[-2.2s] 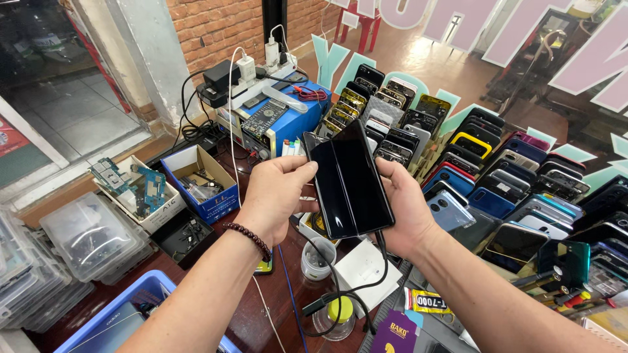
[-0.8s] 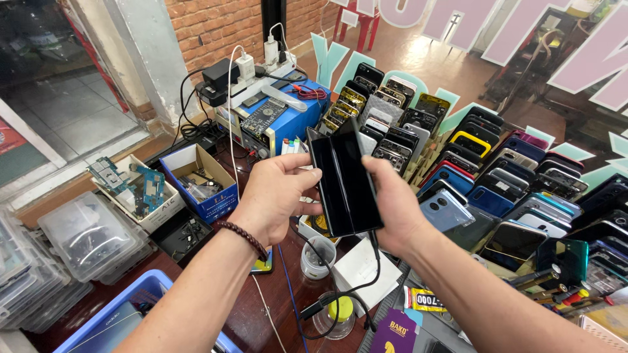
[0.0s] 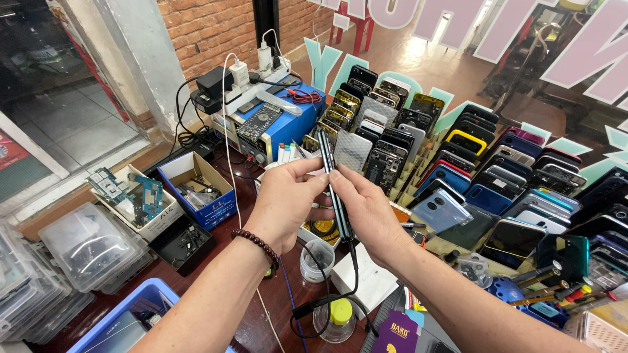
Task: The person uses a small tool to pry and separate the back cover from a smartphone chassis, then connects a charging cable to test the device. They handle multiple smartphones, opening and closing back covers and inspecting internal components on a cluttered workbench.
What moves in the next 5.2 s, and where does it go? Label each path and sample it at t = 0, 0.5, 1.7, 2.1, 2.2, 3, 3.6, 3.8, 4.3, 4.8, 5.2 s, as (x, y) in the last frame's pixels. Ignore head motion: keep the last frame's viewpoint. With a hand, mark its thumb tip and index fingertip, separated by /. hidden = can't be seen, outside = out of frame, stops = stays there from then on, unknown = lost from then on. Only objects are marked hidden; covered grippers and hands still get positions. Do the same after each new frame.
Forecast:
black foldable smartphone: (335, 184) (314, 190) (349, 194) (360, 200) (364, 198) (366, 193) (370, 190) (362, 190) (361, 189) (358, 188) (355, 189)
black charging cable: (329, 299) (320, 297) (334, 298) (341, 300) (344, 299) (344, 298) stops
left hand: (328, 174)/(336, 165) (311, 165)/(315, 163) (354, 171)/(349, 171) (368, 177)/(364, 181) (371, 176)/(367, 178) (369, 169)/(367, 175) (342, 148)/(365, 161) (330, 147)/(356, 158) (329, 144)/(356, 153) (326, 147)/(349, 157) (324, 154)/(341, 161)
right hand: (337, 175)/(331, 166) (312, 192)/(309, 168) (350, 219)/(349, 196) (365, 233)/(356, 205) (368, 231)/(359, 202) (374, 224)/(360, 199) (409, 198)/(378, 193) (403, 197)/(371, 192) (406, 198)/(373, 192) (380, 206)/(368, 189) (377, 208)/(366, 189)

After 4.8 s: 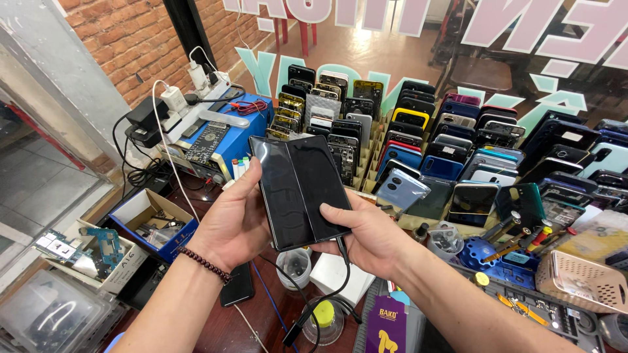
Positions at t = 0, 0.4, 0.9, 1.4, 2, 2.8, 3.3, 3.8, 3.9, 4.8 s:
black foldable smartphone: (299, 192) (296, 193) (295, 189) (292, 196) (284, 195) (288, 194) (260, 193) (212, 206) (211, 202) (206, 205)
black charging cable: (313, 304) (311, 307) (306, 304) (301, 306) (297, 305) (289, 315) (278, 318) (244, 331) (238, 327) (243, 311)
left hand: (255, 159)/(284, 163) (255, 167)/(279, 169) (273, 168)/(284, 171) (293, 171)/(298, 177) (282, 171)/(286, 177) (270, 188)/(281, 184) (270, 189)/(280, 191) (215, 195)/(231, 192) (209, 190)/(232, 193) (196, 198)/(202, 201)
right hand: (324, 205)/(312, 190) (321, 207)/(310, 191) (330, 186)/(308, 184) (308, 204)/(300, 186) (302, 199)/(290, 188) (309, 210)/(295, 206) (280, 224)/(275, 211) (235, 252)/(251, 198) (225, 257)/(245, 199) (241, 239)/(236, 231)

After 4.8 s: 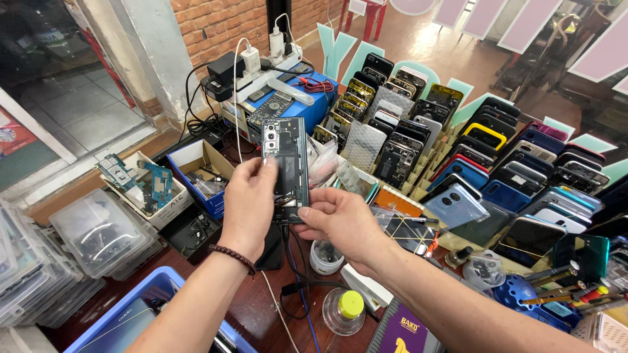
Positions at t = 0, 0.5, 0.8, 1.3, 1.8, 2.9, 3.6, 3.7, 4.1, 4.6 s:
black foldable smartphone: (286, 170) (235, 146) (206, 166) (214, 168) stops
black charging cable: (302, 281) (270, 272) (179, 261) (178, 261) (181, 261) (187, 258) (197, 243) stops
left hand: (272, 161)/(271, 165) (257, 173)/(244, 168) (227, 179)/(195, 179) (236, 184)/(199, 174) (234, 185)/(200, 164) (243, 186)/(204, 151) (384, 199)/(380, 202) (411, 211)/(407, 214) (451, 269)/(447, 270) (471, 348)/outside
right hand: (303, 211)/(298, 203) (292, 215)/(293, 196) (312, 211)/(306, 205) (318, 207)/(312, 203) (326, 208)/(319, 206) (327, 208)/(320, 208) (408, 214)/(401, 215) (441, 231)/(433, 228) (483, 296)/(478, 296) outside

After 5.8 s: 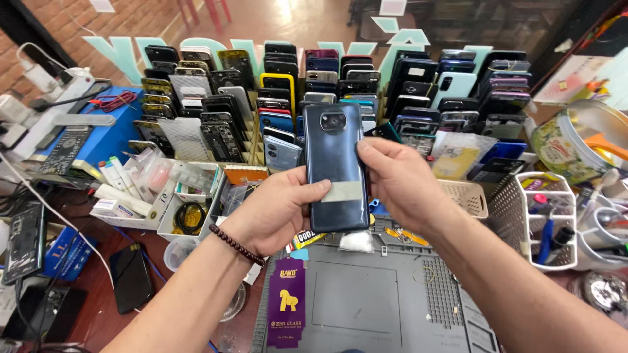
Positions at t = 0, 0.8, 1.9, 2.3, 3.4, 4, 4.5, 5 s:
dark blue Poco smartphone: (336, 168) (224, 153) (206, 152) (217, 151) (228, 157) (231, 155) (234, 152) (242, 157)
left hand: (327, 181)/(341, 180) (195, 136)/(244, 148) (175, 136)/(226, 147) (191, 140)/(235, 149) (225, 175)/(242, 152) (232, 180)/(241, 147) (231, 173)/(225, 152) (222, 173)/(230, 156)
right hand: (363, 142)/(342, 148) (257, 132)/(247, 135) (237, 133)/(235, 137) (238, 140)/(251, 120) (231, 145)/(243, 125) (236, 145)/(240, 121) (251, 137)/(237, 131) (267, 141)/(252, 138)

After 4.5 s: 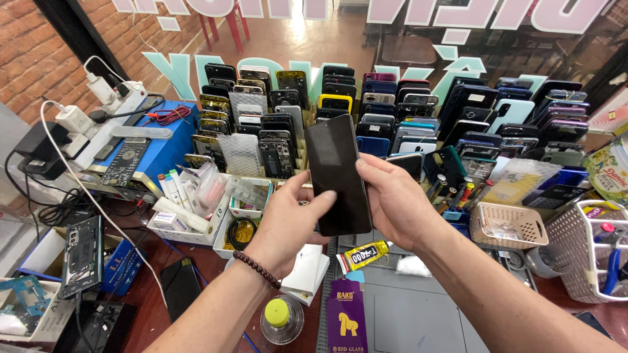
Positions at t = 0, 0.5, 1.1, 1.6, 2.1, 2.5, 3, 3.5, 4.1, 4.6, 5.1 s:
dark blue Poco smartphone: (339, 176) (343, 181) (325, 180) (325, 186) (322, 186) (317, 180) (304, 181) (304, 179) stops
left hand: (332, 196)/(313, 173) (321, 195)/(318, 178) (316, 164)/(327, 177) (319, 175)/(331, 187) (311, 169)/(327, 182) (302, 166)/(328, 168) (304, 180)/(313, 168) (300, 179)/(318, 170) (311, 181)/(317, 165) (307, 180)/(314, 165) (309, 191)/(319, 167)
right hand: (358, 162)/(336, 154) (366, 165)/(346, 161) (330, 182)/(321, 162) (328, 198)/(328, 166) (339, 193)/(329, 166) (344, 182)/(329, 159) (349, 186)/(332, 152) (354, 181)/(337, 150) (353, 177)/(335, 146) (356, 173)/(337, 145) (364, 168)/(336, 147)

